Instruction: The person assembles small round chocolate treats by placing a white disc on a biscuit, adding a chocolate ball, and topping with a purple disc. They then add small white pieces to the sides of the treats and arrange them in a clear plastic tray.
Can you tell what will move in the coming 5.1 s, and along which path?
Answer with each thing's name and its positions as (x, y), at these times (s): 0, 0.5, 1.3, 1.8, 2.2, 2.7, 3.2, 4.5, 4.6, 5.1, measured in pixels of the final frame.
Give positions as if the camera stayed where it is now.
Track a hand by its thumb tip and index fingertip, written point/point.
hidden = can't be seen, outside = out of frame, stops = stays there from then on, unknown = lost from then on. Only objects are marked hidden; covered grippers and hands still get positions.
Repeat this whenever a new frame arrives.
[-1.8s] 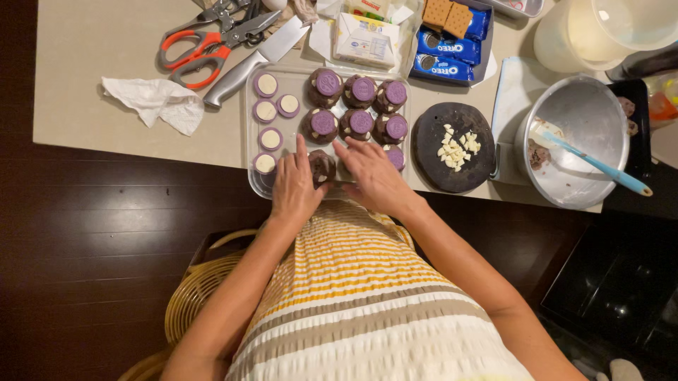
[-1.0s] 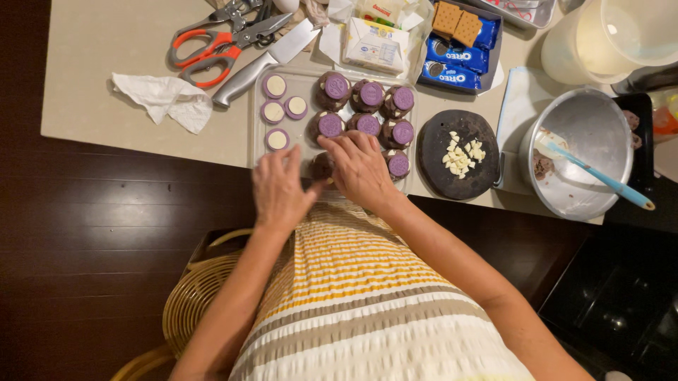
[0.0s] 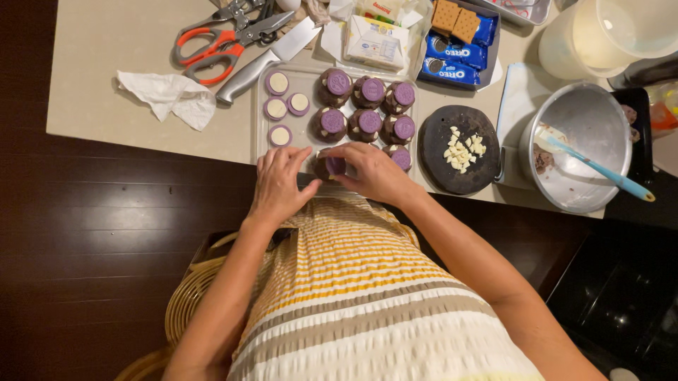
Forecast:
left hand: (318, 183)/(309, 149) (318, 182)/(314, 161) (331, 174)/(319, 150) (333, 175)/(323, 137) (333, 188)/(316, 143) (343, 195)/(345, 155) (321, 178)/(320, 153) (285, 155)/(281, 135) (288, 156)/(283, 136) (286, 120)/(272, 94)
right hand: (338, 179)/(328, 153) (328, 180)/(326, 153) (335, 196)/(343, 194) (346, 200)/(354, 178) (345, 206)/(345, 183) (374, 167)/(363, 150) (344, 200)/(344, 176) (407, 137)/(402, 127) (411, 132)/(405, 122) (305, 124)/(295, 101)

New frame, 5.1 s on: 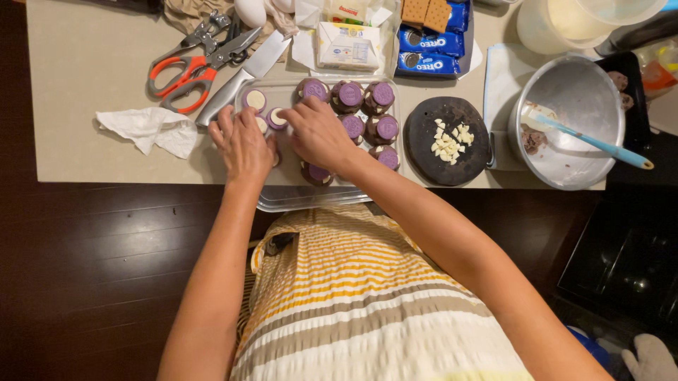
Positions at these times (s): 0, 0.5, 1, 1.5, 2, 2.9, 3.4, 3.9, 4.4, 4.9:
purple cookie half with cream: (254, 101) (254, 101) (255, 100) (266, 116) (279, 133) stops
purple cookie half with cream: (260, 126) hidden hidden hidden (256, 147) stops
purple cookie half with cream: (278, 117) (279, 137) (280, 159) stops
purple cookie half with cream: (273, 158) (274, 161) (276, 181) (271, 180) stops
square brown biscuit: hidden hidden hidden hidden hidden hidden hidden hidden (381, 40) (385, 71)
handful of white marshmallow pieces: hidden hidden hidden hidden hidden (560, 2) (560, 2) (545, 6) outside (433, 50)
left hand: (273, 132)/(255, 109) (285, 172)/(269, 144) (290, 187)/(278, 166) (276, 162)/(269, 140) (344, 143)/(343, 121) (467, 119)/(469, 102) (397, 40)/(410, 2) (390, 57)/(397, 25) (392, 77)/(395, 40) (390, 88)/(383, 52)
right hand: (291, 134)/(278, 113) (274, 134)/(263, 115) (263, 118)/(251, 88) (276, 136)/(264, 103) (375, 127)/(377, 110) (532, 44)/(531, 33) (500, 42)/(511, 19) (504, 42)/(511, 32) (537, 1)/outside (413, 58)/(417, 45)

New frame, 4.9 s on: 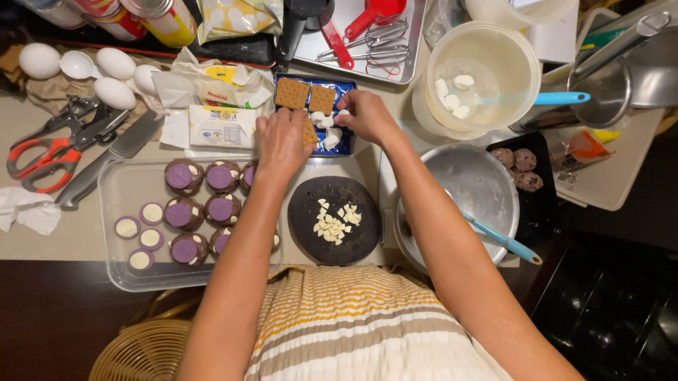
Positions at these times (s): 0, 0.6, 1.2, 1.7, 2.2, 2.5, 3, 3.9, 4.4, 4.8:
square brown biscuit: (306, 131) (308, 128) (294, 153) (353, 169) (444, 196) (434, 194) (457, 196) (396, 186) (396, 202) (394, 203)
white marshmallow disc: (342, 115) (319, 129) (298, 152) (355, 168) (446, 195) (435, 192) (460, 195) (397, 186) (399, 202) (396, 203)
chocolate dough ball: (529, 181) (529, 181) (529, 181) (529, 181) (529, 181) (524, 184) (632, 233) (509, 232) (490, 240) (490, 247)
left hand: (312, 147)/(302, 114) (298, 123)/(314, 118) (299, 149)/(300, 142) (353, 168)/(363, 162) (447, 195)/(451, 191) (437, 191)/(438, 183) (463, 196)/(462, 183) (398, 188)/(397, 173) (400, 204)/(398, 191) (398, 205)/(396, 190)
right hand: (334, 121)/(340, 107) (324, 129)/(322, 119) (347, 136)/(342, 126) (399, 153)/(396, 140) (487, 190)/(502, 159) (476, 178)/(495, 151) (560, 199)/(531, 172) (456, 197)/(442, 175) (443, 199)/(434, 172) (448, 201)/(437, 174)

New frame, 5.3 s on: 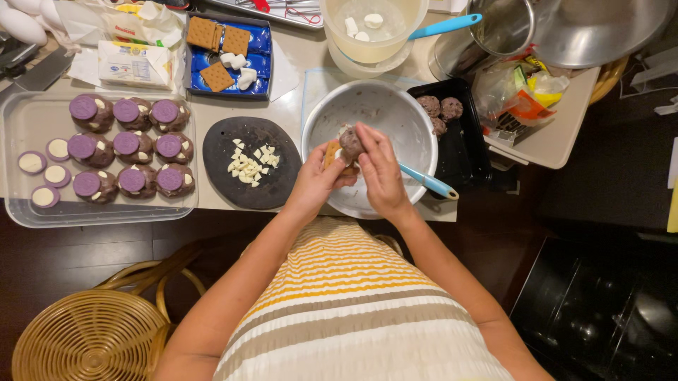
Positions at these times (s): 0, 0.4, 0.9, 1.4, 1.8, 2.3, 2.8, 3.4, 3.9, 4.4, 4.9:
chocolate dough ball: (352, 144) (341, 147) (347, 170) (351, 162) (318, 172) (282, 199) (194, 211) (152, 242) (138, 232) (122, 220) (125, 235)
left hand: (341, 157)/(341, 142) (322, 148)/(345, 133) (341, 157)/(355, 144) (317, 144)/(362, 153) (308, 145)/(344, 128) (276, 150)/(339, 147) (227, 163)/(264, 137) (200, 175)/(246, 163) (196, 171)/(217, 141) (189, 167)/(228, 150) (192, 162)/(229, 144)
right hand: (363, 157)/(359, 125) (355, 173)/(347, 140) (343, 160)/(338, 144) (342, 173)/(346, 150) (315, 175)/(319, 158) (293, 195)/(289, 184) (249, 202)/(236, 174) (227, 223)/(215, 205) (203, 222)/(180, 170) (208, 196)/(176, 161) (211, 206)/(180, 185)

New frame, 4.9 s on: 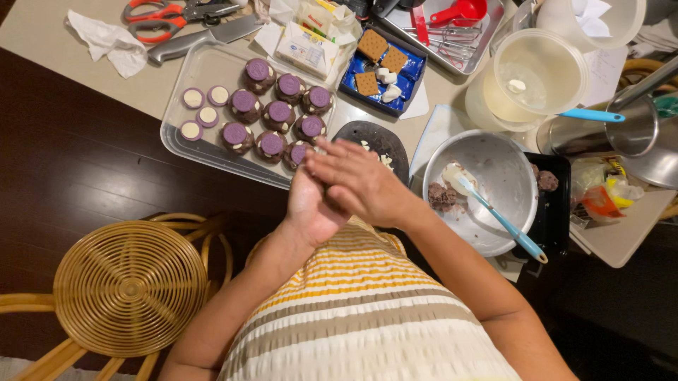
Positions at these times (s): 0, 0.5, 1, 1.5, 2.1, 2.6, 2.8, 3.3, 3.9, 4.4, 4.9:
chocolate dough ball: (334, 193) (343, 189) (353, 185) (348, 185) (342, 185) (334, 175) (335, 176) (339, 178) (335, 190) (337, 173) (328, 169)
left hand: (317, 145)/(357, 143) (303, 140)/(350, 137) (300, 141)/(353, 126) (310, 145)/(359, 134) (312, 139)/(364, 140) (303, 141)/(348, 125) (323, 148)/(357, 134) (298, 143)/(340, 125) (298, 139)/(366, 144) (301, 131)/(354, 136) (312, 140)/(344, 144)
right hand: (335, 190)/(316, 162) (332, 172)/(322, 162) (326, 181)/(327, 168) (328, 194)/(317, 164) (334, 216)/(319, 166) (330, 189)/(321, 142) (325, 197)/(308, 167) (323, 195)/(327, 157) (331, 211)/(308, 164) (352, 185)/(338, 124) (374, 132)/(352, 110)

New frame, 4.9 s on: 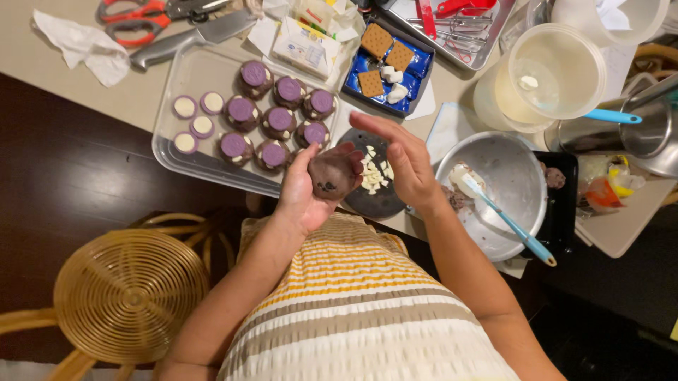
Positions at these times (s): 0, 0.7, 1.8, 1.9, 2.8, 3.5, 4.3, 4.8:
chocolate dough ball: (332, 175) (287, 159) (332, 172) (332, 171) (335, 167) (337, 175) (330, 176) (327, 176)
small white chocolate piece: hidden hidden hidden (374, 164) (355, 162) (352, 174) (347, 177) (343, 179)
left hand: (313, 144)/(347, 147) (278, 122)/(309, 135) (331, 151)/(344, 155) (332, 151)/(345, 153) (338, 155)/(349, 147) (344, 166)/(355, 160) (325, 138)/(348, 160) (323, 148)/(344, 160)
right hand: (383, 145)/(358, 119) (406, 174)/(408, 165) (375, 168)/(379, 164) (376, 167)/(380, 163) (357, 174)/(358, 162) (381, 177)/(384, 165) (382, 184)/(386, 181) (383, 185)/(386, 180)

